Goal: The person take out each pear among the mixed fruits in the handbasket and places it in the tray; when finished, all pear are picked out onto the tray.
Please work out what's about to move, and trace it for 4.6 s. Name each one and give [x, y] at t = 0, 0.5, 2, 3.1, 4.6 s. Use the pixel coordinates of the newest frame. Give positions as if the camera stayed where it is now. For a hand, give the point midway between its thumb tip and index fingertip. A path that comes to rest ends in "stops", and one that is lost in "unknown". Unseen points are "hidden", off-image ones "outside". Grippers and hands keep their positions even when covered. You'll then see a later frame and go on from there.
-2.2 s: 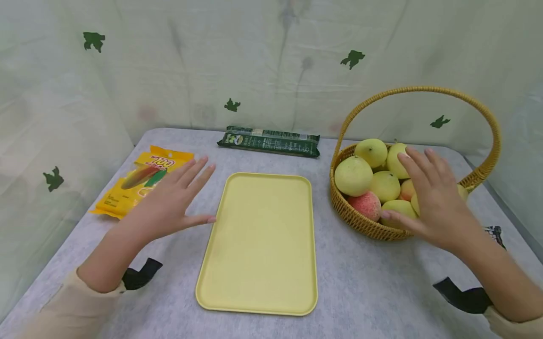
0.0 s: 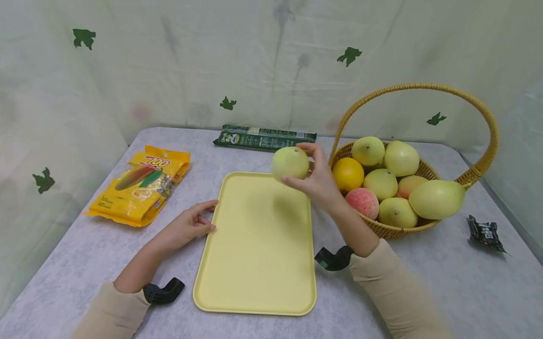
round pale green pear: [290, 165] [256, 178] stops
elongated pale green pear: [436, 199] [436, 199] [436, 199] [437, 198] [324, 174]
right hand: [283, 161] [246, 173] [433, 182] [442, 187] [313, 172]

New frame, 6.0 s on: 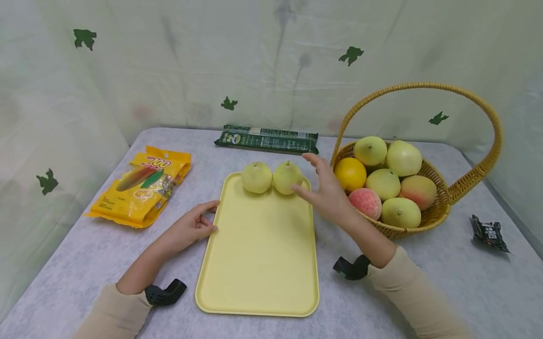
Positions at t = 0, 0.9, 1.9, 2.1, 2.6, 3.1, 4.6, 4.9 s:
pale green pear with dark tip: [370, 151] [370, 151] [369, 151] [368, 152] [368, 153] [371, 150] [259, 204] [258, 206]
right hand: [290, 169] [363, 136] [357, 149] [357, 150] [356, 151] [358, 148] [248, 199] [248, 200]

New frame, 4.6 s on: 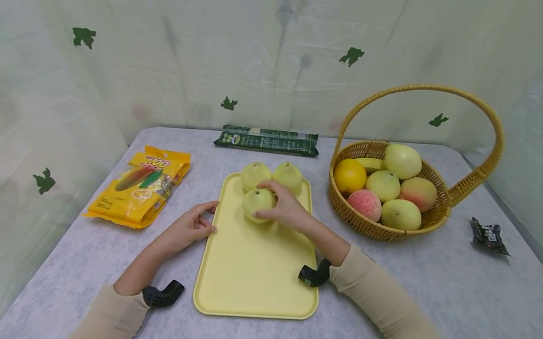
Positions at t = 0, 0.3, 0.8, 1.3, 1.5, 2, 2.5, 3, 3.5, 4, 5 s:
pale green pear with stem: [403, 161] [403, 161] [403, 161] [403, 161] [403, 161] [403, 161] [403, 161] [401, 160] [412, 154] [362, 169] [290, 207]
right hand: [247, 200] [247, 201] [298, 187] [392, 149] [400, 141] [398, 145] [396, 149] [393, 151] [407, 147] [357, 166] [281, 204]

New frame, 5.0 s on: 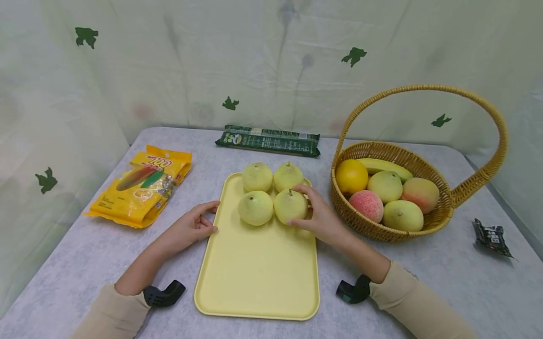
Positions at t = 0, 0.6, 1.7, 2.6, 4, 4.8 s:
plump pale green pear: [385, 186] [385, 186] [385, 186] [384, 187] [287, 249] [255, 249]
right hand: [282, 204] [342, 181] [382, 174] [371, 184] [272, 248] [242, 247]

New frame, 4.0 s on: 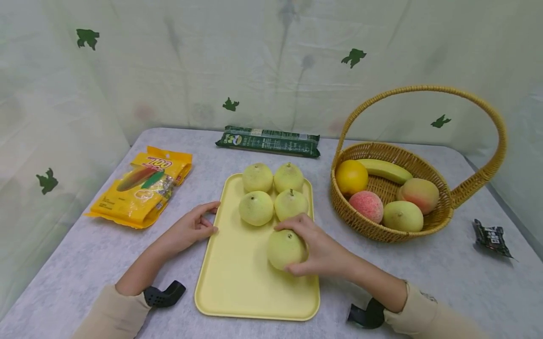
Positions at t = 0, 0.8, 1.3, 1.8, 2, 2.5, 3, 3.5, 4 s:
plump pale green pear: [287, 250] [255, 250] stops
right hand: [273, 248] [242, 247] [303, 223] [387, 211] [392, 210] [390, 208] [387, 210] [382, 212] [388, 207]

